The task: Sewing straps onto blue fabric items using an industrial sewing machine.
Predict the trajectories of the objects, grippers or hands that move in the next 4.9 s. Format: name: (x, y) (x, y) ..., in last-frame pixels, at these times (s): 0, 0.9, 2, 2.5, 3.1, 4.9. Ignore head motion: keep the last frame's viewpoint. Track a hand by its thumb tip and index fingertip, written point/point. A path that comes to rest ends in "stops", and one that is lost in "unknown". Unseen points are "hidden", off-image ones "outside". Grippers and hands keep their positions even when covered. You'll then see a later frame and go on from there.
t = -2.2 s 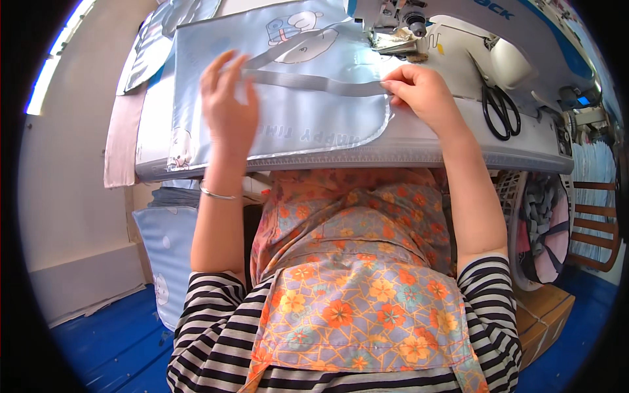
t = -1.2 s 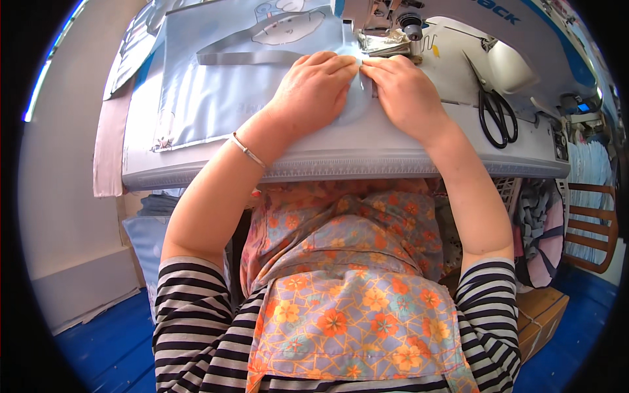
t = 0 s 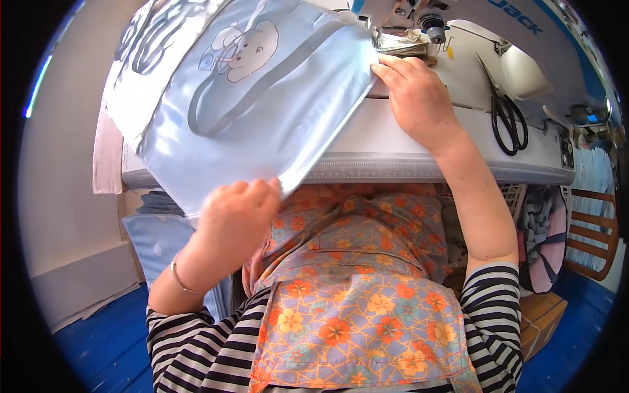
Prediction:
light blue printed fabric panel: (251, 98) (268, 108) (276, 71) (279, 43) (178, 11) (178, 11)
light blue printed fabric panel: (157, 246) (157, 246) (174, 271) (197, 262) (270, 200) (276, 82)
left hand: (261, 211)/(275, 183) (341, 205)/(355, 184) (192, 225)/(191, 211) (172, 193)/(174, 191) (369, 63)/(370, 54) (237, 157)/(257, 124)
right hand: (394, 84)/(376, 66) (390, 125)/(380, 119) (408, 99)/(391, 88) (387, 89)/(377, 77) (364, 174)/(343, 156) (391, 134)/(374, 118)

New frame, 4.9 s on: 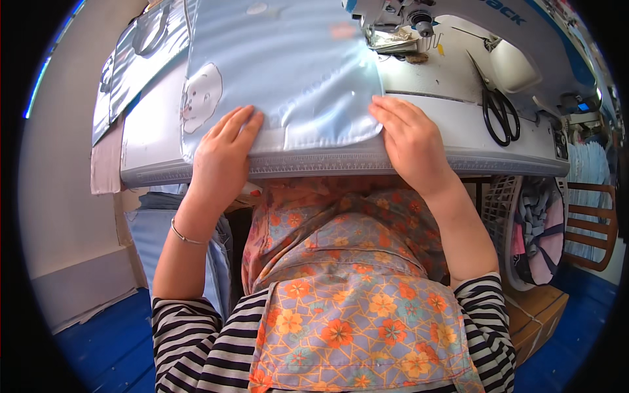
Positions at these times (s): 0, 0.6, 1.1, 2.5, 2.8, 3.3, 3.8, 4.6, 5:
light blue printed fabric panel: (280, 69) (279, 48) (245, 88) (292, 106) (290, 107) (290, 107) (290, 107) (262, 110) (269, 97)
gray webbing strap: hidden hidden hidden (544, 200) (587, 216) (409, 169) (282, 29) (275, 73) (307, 107)
left hand: (238, 148)/(258, 115) (227, 95)/(243, 72) (294, 178)/(300, 152) (342, 109)/(349, 82) (412, 149)/(445, 124) (393, 156)/(408, 159) (259, 36)/(267, 23) (354, 72)/(365, 55) (316, 47)/(314, 19)
right hand: (389, 125)/(373, 109) (358, 95)/(354, 72) (369, 87)/(361, 69) (550, 194)/(548, 195) (586, 217)/(585, 202) (475, 203)/(467, 190) (399, 67)/(396, 69) (386, 67)/(373, 55) (386, 76)/(374, 65)

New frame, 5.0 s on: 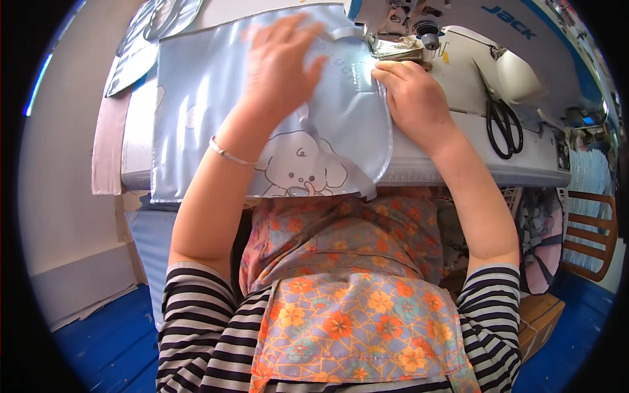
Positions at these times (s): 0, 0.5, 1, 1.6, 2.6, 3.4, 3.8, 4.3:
light blue printed fabric panel: (265, 108) (262, 94) (262, 94) (262, 94) (262, 94) (265, 109) (260, 100) (248, 76)
gray webbing strap: (305, 118) (307, 86) (343, 125) (328, 126) (267, 79) (270, 95) (266, 82) (265, 52)
left hand: (314, 55)/(312, 25) (299, 68)/(298, 44) (287, 120)/(287, 112) (303, 128)/(293, 124) (206, 81)/(212, 75) (363, 140)/(375, 115) (359, 129)/(372, 102) (353, 92)/(361, 69)
right hand: (388, 85)/(375, 74) (347, 131)/(337, 100) (453, 171)/(449, 133) (381, 147)/(366, 122) (460, 131)/(457, 120) (386, 101)/(392, 105) (390, 99)/(386, 92) (391, 87)/(374, 70)

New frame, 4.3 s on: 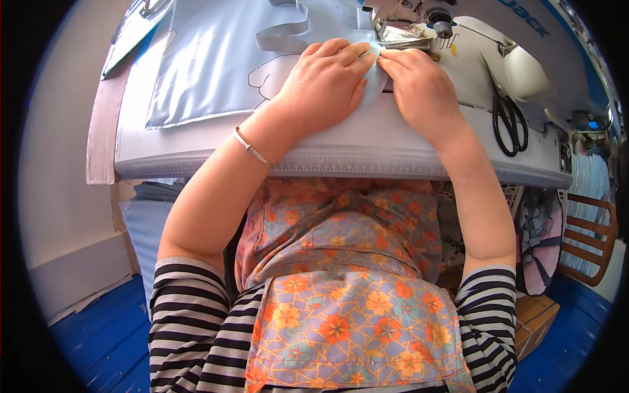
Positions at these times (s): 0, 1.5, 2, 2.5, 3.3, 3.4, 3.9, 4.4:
light blue printed fabric panel: (251, 59) (265, 110) (263, 101) (266, 95) (261, 78) (256, 73) (276, 43) (142, 54)
gray webbing strap: (270, 34) (142, 44) stops
light blue printed fabric panel: (145, 236) (145, 236) (145, 236) (145, 236) (167, 269) (174, 270) (203, 241) (265, 200)
left hand: (360, 80)/(369, 57) (329, 198)/(354, 175) (325, 201)/(349, 175) (355, 181)/(368, 157) (189, 222)/(187, 206) (184, 219)/(181, 212) (269, 125)/(267, 120) (368, 71)/(366, 63)
right hand: (399, 77)/(382, 58) (397, 84)/(379, 64) (394, 112)/(372, 98) (394, 156)/(378, 135) (412, 101)/(388, 85) (400, 99)/(381, 87) (387, 87)/(375, 67) (366, 170)/(347, 153)

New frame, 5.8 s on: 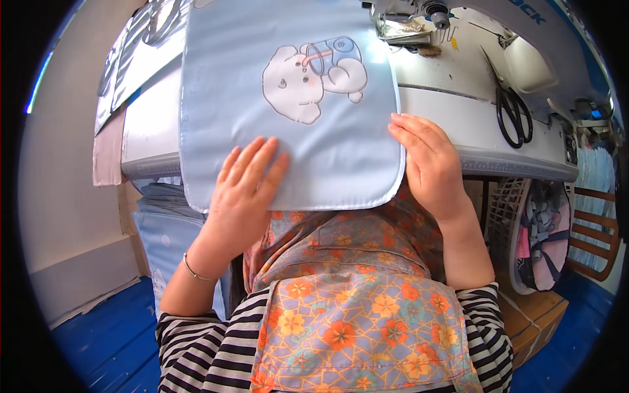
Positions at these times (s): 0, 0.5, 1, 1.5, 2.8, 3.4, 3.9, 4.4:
light blue printed fabric panel: (290, 103) (287, 59) (277, 45) (276, 112) (278, 110) (289, 111) (261, 118) (265, 115)
gray webbing strap: hidden hidden hidden hidden (588, 236) (321, 143) (203, 81) (198, 88)
left hand: (269, 200)/(287, 159) (223, 117)/(243, 88) (232, 104)/(247, 80) (366, 150)/(361, 133) (336, 108)/(351, 81) (231, 130)/(226, 122) (357, 63)/(362, 46) (368, 69)/(377, 54)
right hand: (413, 144)/(394, 129) (397, 109)/(384, 92) (384, 79)/(374, 59) (398, 93)/(383, 77) (608, 233)/(609, 221) (450, 162)/(445, 153) (383, 50)/(388, 51) (399, 60)/(386, 50)

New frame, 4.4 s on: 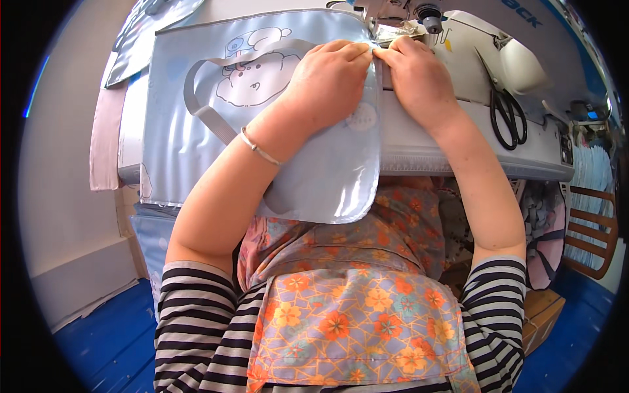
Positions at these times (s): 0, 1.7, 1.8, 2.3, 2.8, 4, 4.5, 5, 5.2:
light blue printed fabric panel: (260, 118) (270, 71) (270, 71) (270, 71) (263, 75) (243, 69) (244, 105) (264, 117) (261, 112)
gray webbing strap: (195, 93) (273, 132) (251, 119) (261, 71) (219, 71) (211, 74) stops
left hand: (361, 72)/(370, 57) (249, 98)/(258, 40) (199, 83)/(206, 38) (247, 57)/(234, 28) (354, 85)/(368, 69) (204, 135)/(216, 113) (266, 215)/(275, 187) (324, 222)/(344, 202) (339, 209)/(352, 191)
right hand: (392, 62)/(379, 52) (349, 183)/(337, 161) (403, 153)/(394, 143) (383, 61)/(387, 68) (393, 79)/(377, 67) (385, 76)/(370, 56) (382, 81)/(367, 59) (388, 94)/(371, 70) (385, 157)/(363, 138)

